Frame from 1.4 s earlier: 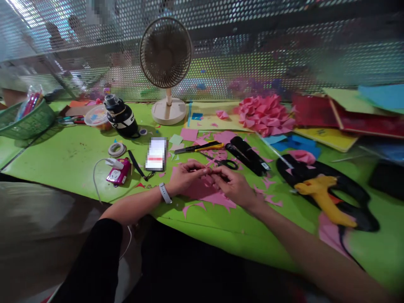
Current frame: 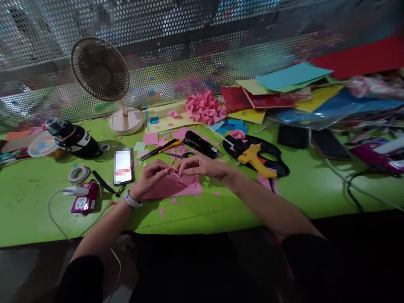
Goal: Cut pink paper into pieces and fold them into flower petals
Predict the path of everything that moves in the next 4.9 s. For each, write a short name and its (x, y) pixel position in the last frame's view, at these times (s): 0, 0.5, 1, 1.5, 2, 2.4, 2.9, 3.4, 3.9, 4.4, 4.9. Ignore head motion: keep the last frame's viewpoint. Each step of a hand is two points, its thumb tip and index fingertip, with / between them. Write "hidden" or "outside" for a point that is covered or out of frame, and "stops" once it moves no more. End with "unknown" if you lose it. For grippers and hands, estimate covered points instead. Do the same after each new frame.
right hand: (182, 175)/(181, 175) (179, 183)/(178, 183) (178, 161)/(178, 159) (177, 166)/(175, 162) (178, 167)/(174, 165) (177, 171)/(173, 170) (177, 170)/(172, 171) (175, 173)/(171, 174) (174, 176)/(173, 179) stops

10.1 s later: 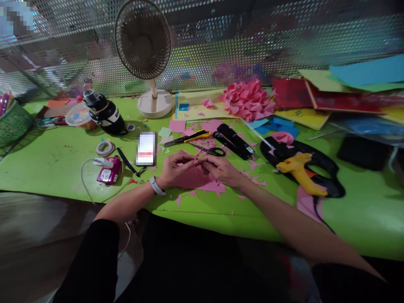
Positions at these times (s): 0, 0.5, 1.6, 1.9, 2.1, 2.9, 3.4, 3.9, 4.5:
left hand: (197, 163)/(196, 161) (197, 160)/(195, 161) (200, 166)/(202, 163) (200, 166)/(202, 163) (199, 166)/(201, 162) (200, 166)/(201, 164) (200, 167)/(198, 165) (201, 169)/(197, 166) (202, 169)/(203, 165)
right hand: (200, 163)/(197, 167) (200, 163)/(196, 166) (202, 164)/(203, 161) (205, 160)/(202, 161) (202, 165)/(201, 161) (204, 163)/(203, 162) stops

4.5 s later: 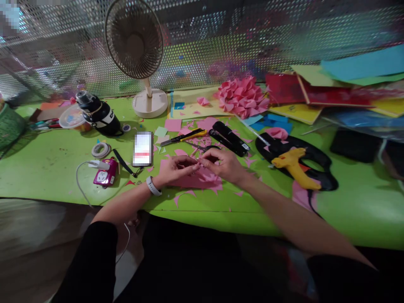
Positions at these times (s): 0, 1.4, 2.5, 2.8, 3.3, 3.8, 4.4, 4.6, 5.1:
small folded pink paper petal: (199, 163) (197, 160) (196, 160) (195, 158) (197, 158) (194, 154) (183, 158) (180, 157) hidden
pink paper cutout piece: hidden hidden hidden hidden hidden hidden (197, 143) (191, 146) (188, 146)
left hand: (198, 168)/(199, 164) (197, 166)/(198, 161) (198, 166)/(198, 160) (195, 164)/(197, 159) (195, 164)/(197, 159) (193, 159)/(193, 157) (184, 164)/(183, 157) (182, 158)/(183, 159) (183, 148)/(182, 147)
right hand: (199, 162)/(200, 163) (199, 161)/(195, 160) (199, 161)/(195, 161) (200, 161)/(197, 161) (202, 163)/(196, 159) (202, 156)/(199, 155) (196, 145)/(195, 146) (192, 146)/(191, 148) (197, 150)/(191, 145)

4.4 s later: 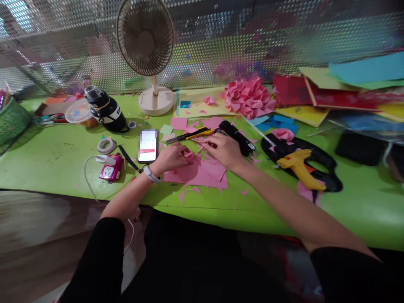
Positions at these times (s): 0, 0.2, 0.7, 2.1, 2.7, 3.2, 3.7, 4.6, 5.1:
pink paper cutout piece: (203, 141) (197, 144) (195, 144) (194, 149) (196, 149) stops
left hand: (190, 161)/(189, 155) (188, 155)/(189, 156) (191, 145)/(189, 145) (195, 151)/(189, 149) (197, 153)/(191, 149) (197, 155)/(196, 142) (195, 152)/(191, 143) (194, 151)/(190, 143) (196, 154)/(195, 146)
right hand: (202, 143)/(201, 144) (198, 144)/(197, 146) (204, 147)/(198, 143) (203, 155)/(196, 143) (201, 154)/(201, 151) (203, 155)/(199, 153) (206, 152)/(203, 150) (205, 153)/(202, 151) (203, 154)/(199, 153)

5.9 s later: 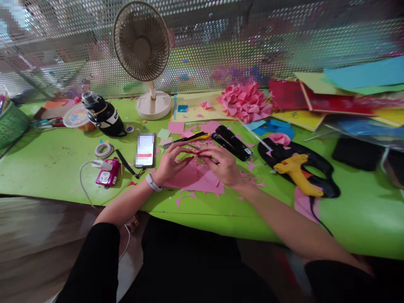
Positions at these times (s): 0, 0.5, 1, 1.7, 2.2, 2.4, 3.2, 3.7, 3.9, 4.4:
left hand: (192, 160)/(192, 152) (192, 159)/(192, 155) (189, 158)/(194, 153) (191, 159)/(186, 152) (189, 160)/(196, 154) (188, 161)/(196, 154) (192, 163)/(195, 159) (195, 165)/(200, 157) (192, 161)/(198, 154) (190, 159)/(193, 156)
right hand: (201, 158)/(196, 157) (200, 159)/(196, 157) (205, 158)/(199, 155) (199, 159)/(202, 146) (203, 159)/(194, 153) (203, 160)/(194, 154) (198, 165)/(192, 161) (196, 166)/(189, 157) (197, 162)/(191, 156) (198, 160)/(195, 159)

